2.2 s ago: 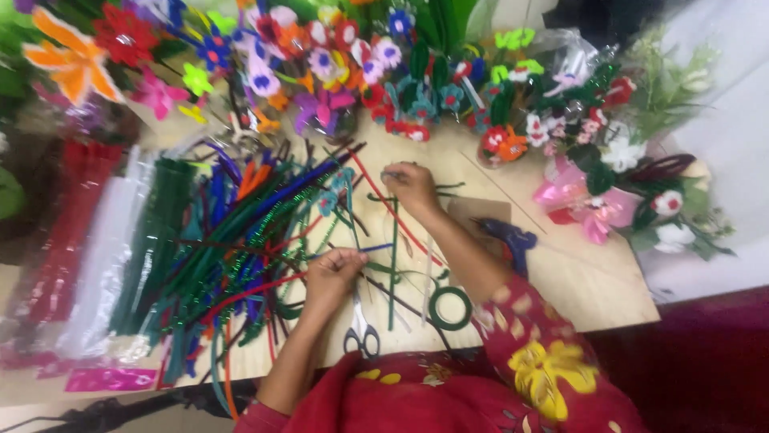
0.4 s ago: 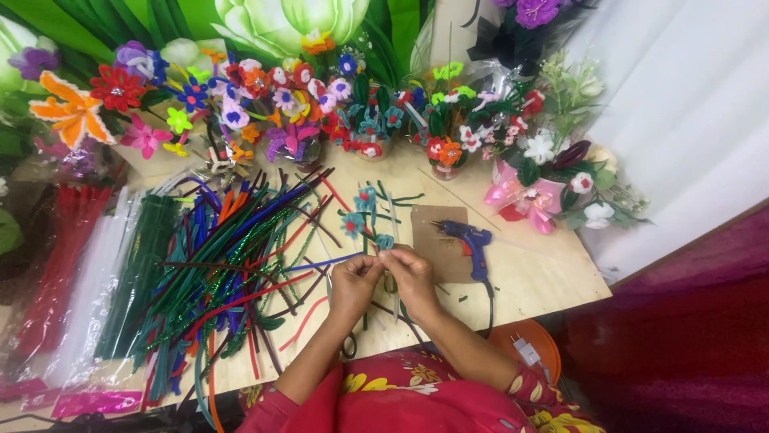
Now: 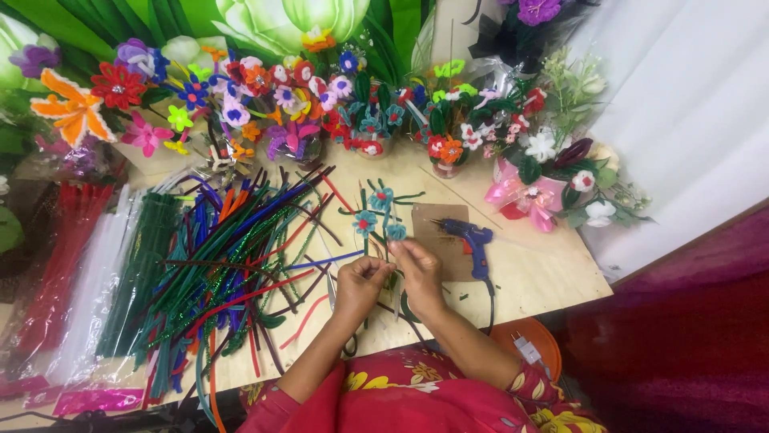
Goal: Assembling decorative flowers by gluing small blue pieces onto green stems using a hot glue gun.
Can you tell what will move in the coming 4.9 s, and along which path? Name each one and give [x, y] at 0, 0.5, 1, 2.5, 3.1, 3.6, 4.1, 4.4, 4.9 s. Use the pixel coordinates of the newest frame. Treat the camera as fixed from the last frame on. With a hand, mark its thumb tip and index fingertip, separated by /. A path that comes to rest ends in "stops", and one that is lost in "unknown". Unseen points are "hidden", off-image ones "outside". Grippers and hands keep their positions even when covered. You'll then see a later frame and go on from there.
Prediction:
blue flower sprig with green stem: [373, 221] [371, 220] [348, 217] [381, 225] [310, 217] [328, 211] [327, 217] stops
small blue flower piece: [395, 232] [389, 240] [390, 251] hidden [377, 252] [377, 252] [377, 252] [377, 252] hidden
blue hot glue gun: [472, 237] [472, 237] [472, 237] [472, 237] [471, 236] [489, 219] [439, 248] [435, 249] [431, 250]
left hand: [396, 266]/[394, 267] [397, 266]/[392, 269] [368, 265]/[369, 265] [387, 266]/[387, 265] [364, 240]/[360, 237] [374, 228]/[369, 222] [368, 226]/[370, 222] [371, 227]/[372, 222] [374, 229]/[375, 225]
right hand: [394, 242]/[387, 242] [387, 247]/[388, 246] [387, 260]/[389, 259] [396, 278]/[396, 276] [465, 262]/[481, 259] [479, 256]/[487, 235] [427, 266]/[434, 260] [422, 262]/[425, 268] [420, 262]/[427, 268]

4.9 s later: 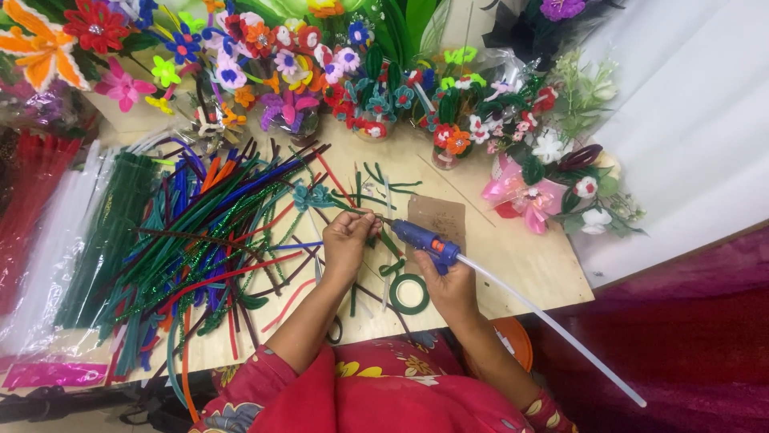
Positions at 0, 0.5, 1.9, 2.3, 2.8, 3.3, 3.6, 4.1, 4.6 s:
blue hot glue gun: [429, 243] [427, 244] [420, 248] [421, 248] [418, 248] stops
right hand: [417, 255]/[423, 262] [415, 257]/[419, 262] [407, 261]/[421, 263] stops

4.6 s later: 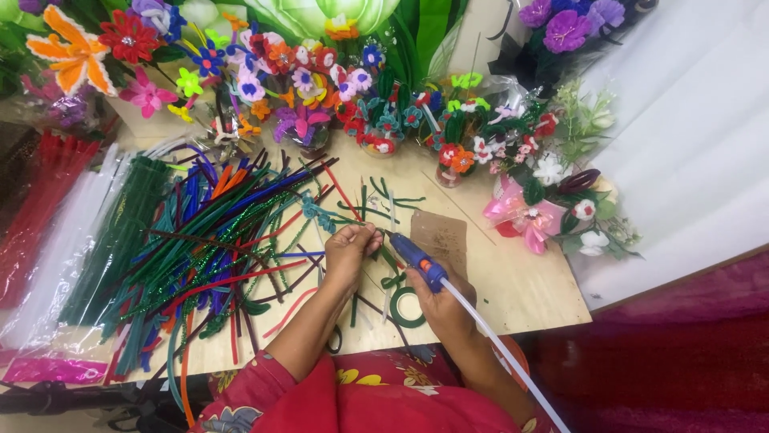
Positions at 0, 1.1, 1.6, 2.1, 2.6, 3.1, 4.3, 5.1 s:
blue flower sprig with green stem: [329, 216] [332, 221] [333, 224] [331, 223] [330, 223] [328, 227] [339, 225] [358, 212]
blue hot glue gun: [418, 260] [419, 261] [422, 259] [423, 257] [427, 259] [471, 251] stops
left hand: [370, 227]/[373, 228] [374, 227]/[375, 230] [372, 227]/[374, 229] [374, 227]/[376, 229] [372, 227]/[372, 229] [367, 227]/[368, 229] [384, 236]/[380, 236] [388, 246]/[389, 250]
right hand: [407, 271]/[423, 268] [406, 271]/[421, 268] [409, 271]/[424, 271] [411, 266]/[428, 269] [413, 269]/[431, 274] [480, 247]/[460, 260] [383, 254]/[386, 251] [396, 257]/[396, 261]

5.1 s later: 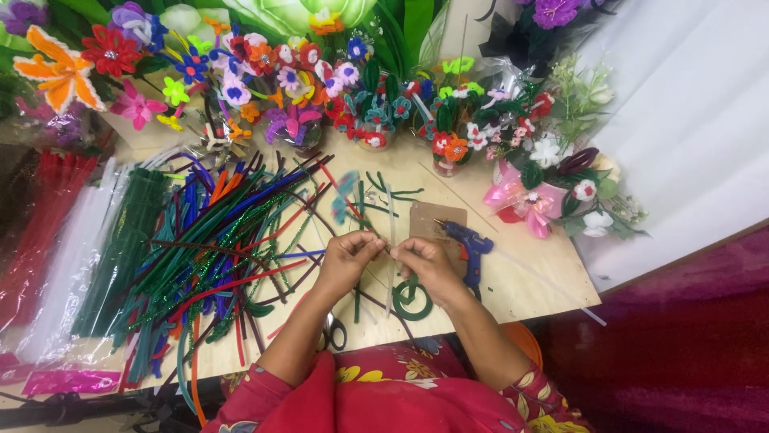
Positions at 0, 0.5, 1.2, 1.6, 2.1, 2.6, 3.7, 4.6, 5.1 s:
blue flower sprig with green stem: [352, 209] [347, 187] [305, 179] [306, 184] [316, 189] [315, 189] [296, 226] [303, 220] [303, 220]
black-handled scissors: [332, 324] [332, 324] [332, 324] [341, 311] [353, 321] [387, 324] [333, 312] [344, 314] [344, 314]
left hand: [384, 241]/[386, 245] [359, 242]/[360, 236] [330, 224]/[332, 222] [333, 226]/[336, 225] [337, 235]/[339, 231] [336, 232]/[340, 229] [314, 255]/[316, 254] [316, 254]/[315, 245] [349, 258]/[353, 248]
right hand: [393, 251]/[394, 255] [409, 250]/[406, 245] [337, 320]/[328, 316] [349, 329]/[347, 318] [374, 342]/[366, 324] [388, 347]/[384, 324] [348, 335]/[347, 311] [369, 270]/[372, 268] [374, 249]/[367, 242]

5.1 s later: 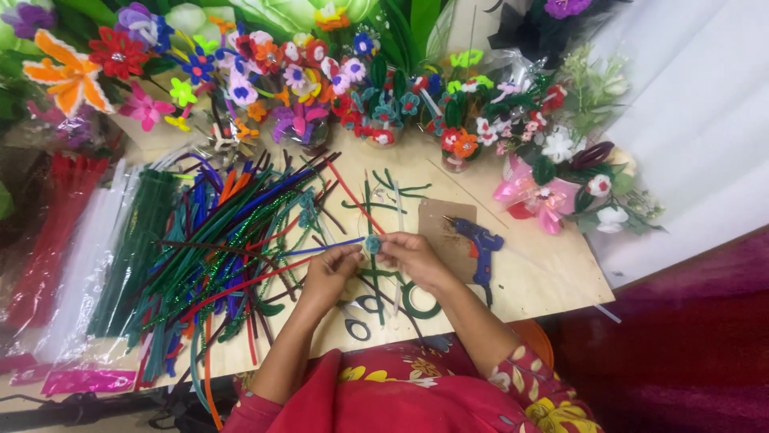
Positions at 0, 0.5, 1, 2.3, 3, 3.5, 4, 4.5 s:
small blue flower piece: [373, 244] [382, 258] [388, 276] [394, 289] [391, 210] [383, 205] [376, 213] [381, 215]
left hand: [357, 257]/[361, 247] [380, 265]/[383, 256] [390, 287]/[393, 274] [390, 293]/[391, 293] [387, 214]/[388, 212] [381, 201]/[384, 205] stops
right hand: [383, 247]/[375, 241] [389, 260]/[386, 256] [391, 285]/[391, 272] [393, 296]/[392, 284] [391, 219]/[393, 208] [387, 212]/[384, 200] [379, 207]/[376, 200] [383, 211]/[384, 206]

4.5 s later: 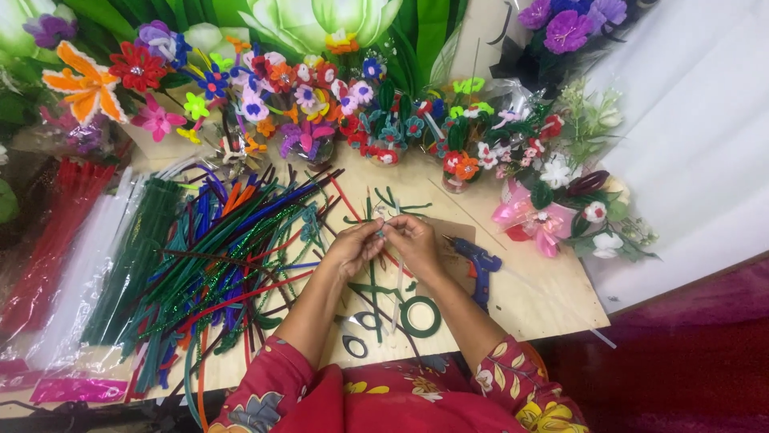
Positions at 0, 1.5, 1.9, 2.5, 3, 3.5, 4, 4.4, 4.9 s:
blue flower sprig with green stem: [312, 232] [312, 232] [312, 232] [310, 232] [340, 256] [323, 228] [329, 245] stops
small blue flower piece: [383, 232] [393, 235] [395, 245] [390, 248] [396, 243] [392, 245] [380, 257] [392, 255] [393, 247]
red pipe cleaner: [290, 242] [290, 242] [290, 242] [290, 242] [290, 242] [290, 242] [290, 242] [290, 242] [324, 223]
left hand: [384, 220]/[383, 225] [391, 239]/[391, 233] [393, 249]/[396, 244] [327, 247]/[318, 255] [353, 263]/[350, 254] [322, 244]/[323, 239] [336, 253]/[340, 253] [285, 242]/[287, 244] [260, 239]/[265, 234]
right hand: [385, 229]/[386, 224] [393, 243]/[394, 226] [399, 251]/[398, 245] [395, 252]/[394, 247] [403, 248]/[401, 241] [399, 249]/[397, 241] [384, 262]/[383, 254] [398, 259]/[398, 249] [415, 264]/[415, 255]

